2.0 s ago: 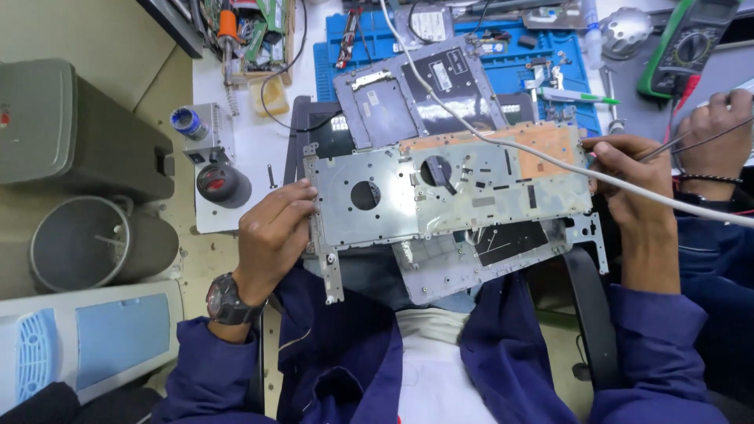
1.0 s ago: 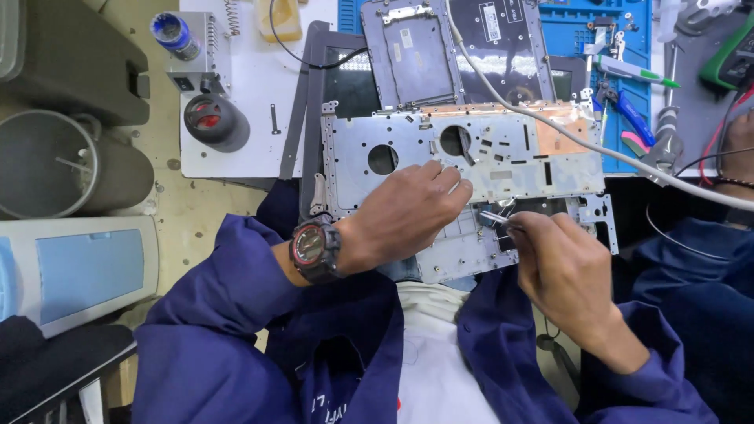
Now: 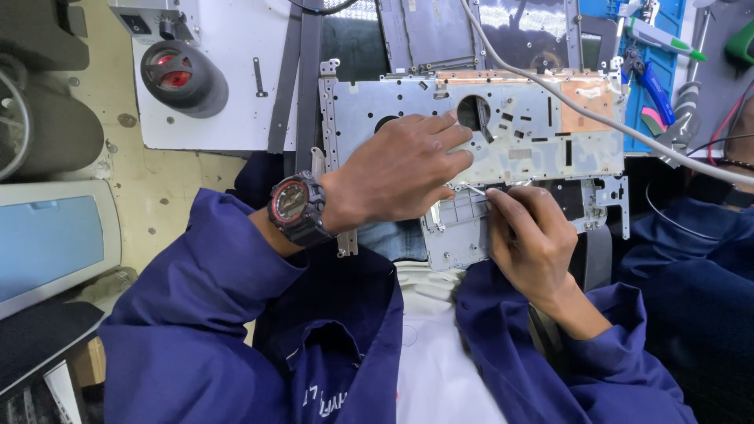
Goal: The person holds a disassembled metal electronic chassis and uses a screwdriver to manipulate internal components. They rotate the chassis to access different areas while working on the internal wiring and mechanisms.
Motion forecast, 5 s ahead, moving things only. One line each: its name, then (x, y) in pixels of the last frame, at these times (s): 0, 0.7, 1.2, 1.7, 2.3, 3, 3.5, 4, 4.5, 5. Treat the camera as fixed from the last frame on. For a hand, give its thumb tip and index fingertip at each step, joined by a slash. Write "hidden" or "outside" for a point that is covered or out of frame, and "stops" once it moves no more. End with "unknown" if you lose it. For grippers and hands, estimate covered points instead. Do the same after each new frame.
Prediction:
metal tweezers: (490, 197) (492, 195) (498, 197) (505, 195) (514, 196) (517, 196) (522, 195) (521, 191) (522, 189) (550, 131)
left hand: (454, 195)/(461, 163) (442, 156)/(464, 160) (442, 155)/(461, 161) (452, 162)/(456, 165) (457, 166)/(461, 164) (458, 165)/(463, 163) (457, 166)/(463, 165) (453, 170)/(459, 168) (448, 168)/(456, 166) (450, 156)/(462, 151)
right hand: (500, 196)/(489, 190) (496, 190)/(491, 182) (500, 194)/(499, 185) (507, 191)/(505, 182) (515, 194)/(514, 184) (517, 193)/(515, 184) (524, 190)/(521, 180) (522, 187)/(520, 176) (522, 184)/(521, 174) (620, 107)/(620, 108)

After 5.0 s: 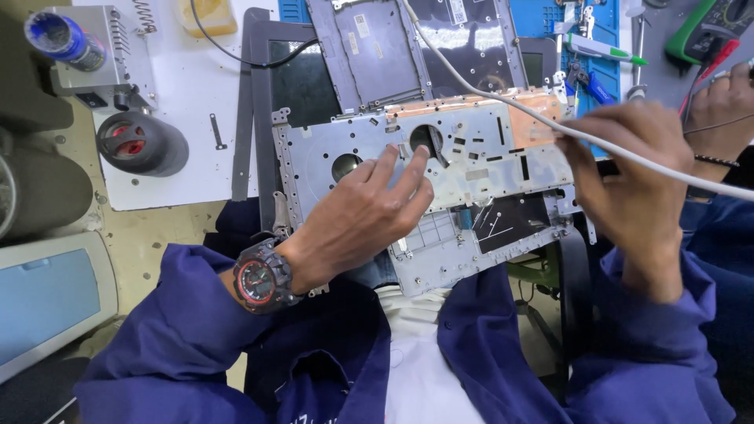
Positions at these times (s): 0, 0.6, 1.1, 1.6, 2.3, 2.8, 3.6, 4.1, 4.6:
metal tweezers: (500, 154) (525, 87) (525, 90) (526, 90) (521, 89) (517, 87) (513, 91) (501, 99) (515, 92)
left hand: (406, 188)/(416, 182) (415, 191)/(403, 149) stops
right hand: (556, 128)/(556, 129) (501, 87)/(506, 82) (508, 83)/(510, 89) (514, 86)/(512, 88) (518, 89)/(512, 94) (502, 86)/(509, 88) (495, 88)/(500, 88) (497, 90)/(495, 95) (502, 87)/(510, 89)

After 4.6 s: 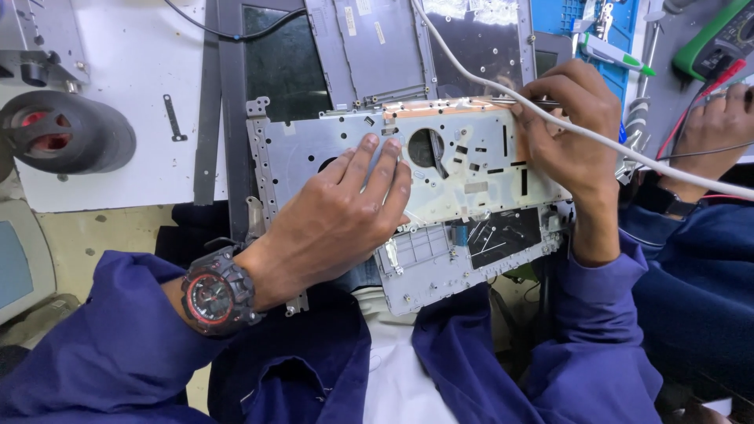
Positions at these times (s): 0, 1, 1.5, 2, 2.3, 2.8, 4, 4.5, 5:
silver metal chassis plate with copper patch: (426, 167) (424, 166) (434, 168) (447, 171) (446, 173) (455, 178) (445, 171) (449, 171) (443, 174)
metal tweezers: (528, 102) (524, 94) (586, 182) (539, 220) (479, 245) (503, 238) (485, 227) (483, 230) (474, 232)
left hand: (411, 213)/(402, 165) (409, 214)/(401, 164) (406, 203)/(415, 179) (429, 208)/(421, 215) (431, 205)/(422, 212) (450, 217)/(446, 213) (437, 211)/(445, 209) (456, 200)/(445, 215) (442, 195)/(438, 216)
right hand: (514, 95)/(522, 98) (509, 86)/(509, 89) (585, 174)/(588, 174) (545, 225)/(537, 212) (493, 252)/(483, 236) (511, 243)/(506, 236) (501, 232)/(486, 226) (495, 235)/(486, 227) (487, 240)/(474, 227)

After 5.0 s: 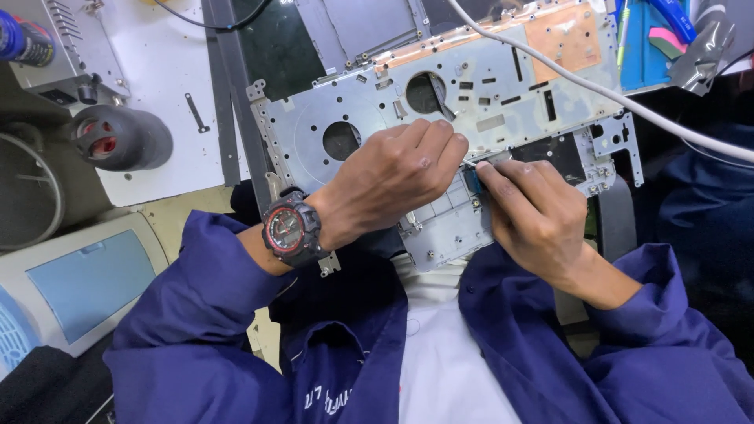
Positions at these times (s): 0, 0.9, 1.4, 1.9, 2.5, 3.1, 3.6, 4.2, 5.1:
silver metal chassis plate with copper patch: (436, 114) (434, 111) (423, 110) (415, 111) (415, 111) (415, 113) (417, 112) (408, 104) (404, 107)
metal tweezers: (483, 172) (472, 165) (471, 171) (459, 167) (450, 172) (461, 175) (466, 177) (506, 259) (390, 238)
left hand: (438, 136)/(439, 160) (426, 153)/(416, 157) (427, 121)/(423, 146) (409, 119)/(420, 144) (412, 117)/(418, 140) (409, 134)/(412, 146) (402, 130)/(410, 143) (386, 119)/(408, 147) (400, 129)/(393, 156)
right hand: (498, 178)/(483, 166) (493, 174)/(475, 163) (491, 179)/(472, 169) (487, 176)/(459, 164) (470, 180)/(450, 172) (473, 179)/(441, 165) (480, 181)/(454, 170) (486, 257)/(482, 237) (394, 210)/(391, 211)

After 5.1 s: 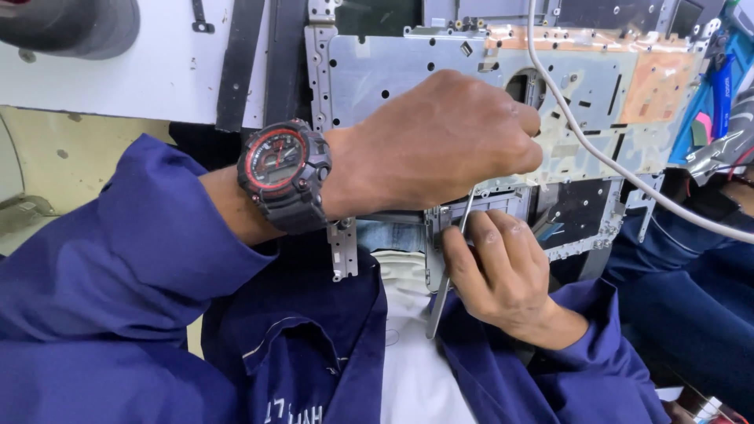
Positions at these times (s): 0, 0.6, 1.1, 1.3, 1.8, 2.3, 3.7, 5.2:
silver metal chassis plate with copper patch: (509, 112) (515, 116) (523, 118) (528, 115) (564, 130) (558, 128) (515, 114) (511, 112)
metal tweezers: (451, 261) (455, 262) (466, 256) (541, 281) (546, 280) (545, 271) (559, 250) (502, 274)
left hand: (488, 135)/(477, 166) (484, 138)/(477, 167) (478, 132)/(484, 166) (503, 158)/(481, 174) (529, 148)/(521, 174) (527, 138)/(520, 167) (519, 143)/(500, 161) (502, 141)/(487, 156)
right hand: (465, 232)/(455, 229) (470, 228)/(461, 229) (474, 226)/(472, 224) (523, 256)/(519, 244) (526, 257)/(527, 245) (524, 242)/(517, 235) (525, 221)/(510, 213) (470, 240)/(479, 225)

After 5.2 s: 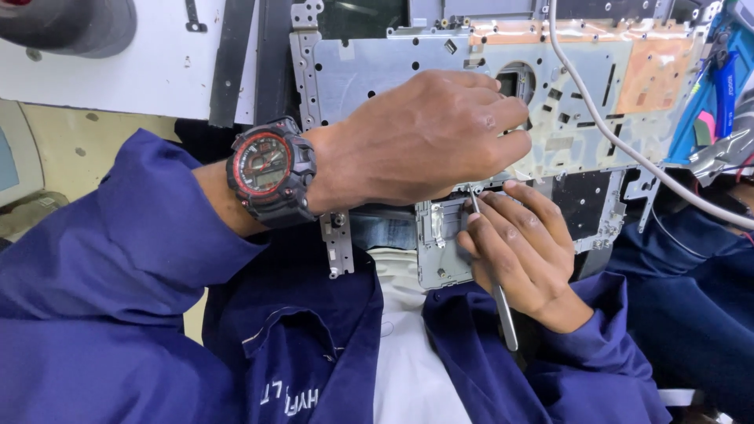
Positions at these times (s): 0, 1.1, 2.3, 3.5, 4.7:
silver metal chassis plate with copper patch: (502, 106) (536, 127) (533, 124) (494, 104) (492, 106)
metal tweezers: (494, 271) (502, 267) (556, 245) (594, 211) (585, 225)
left hand: (494, 136)/(478, 152) (513, 138)/(495, 155) (502, 130)/(497, 148) (464, 118)/(472, 153) (475, 122)/(484, 146)
right hand: (461, 237)/(472, 222) (472, 238)/(488, 226) (523, 204)/(520, 218) (515, 194)/(539, 199) (513, 198)/(541, 205)

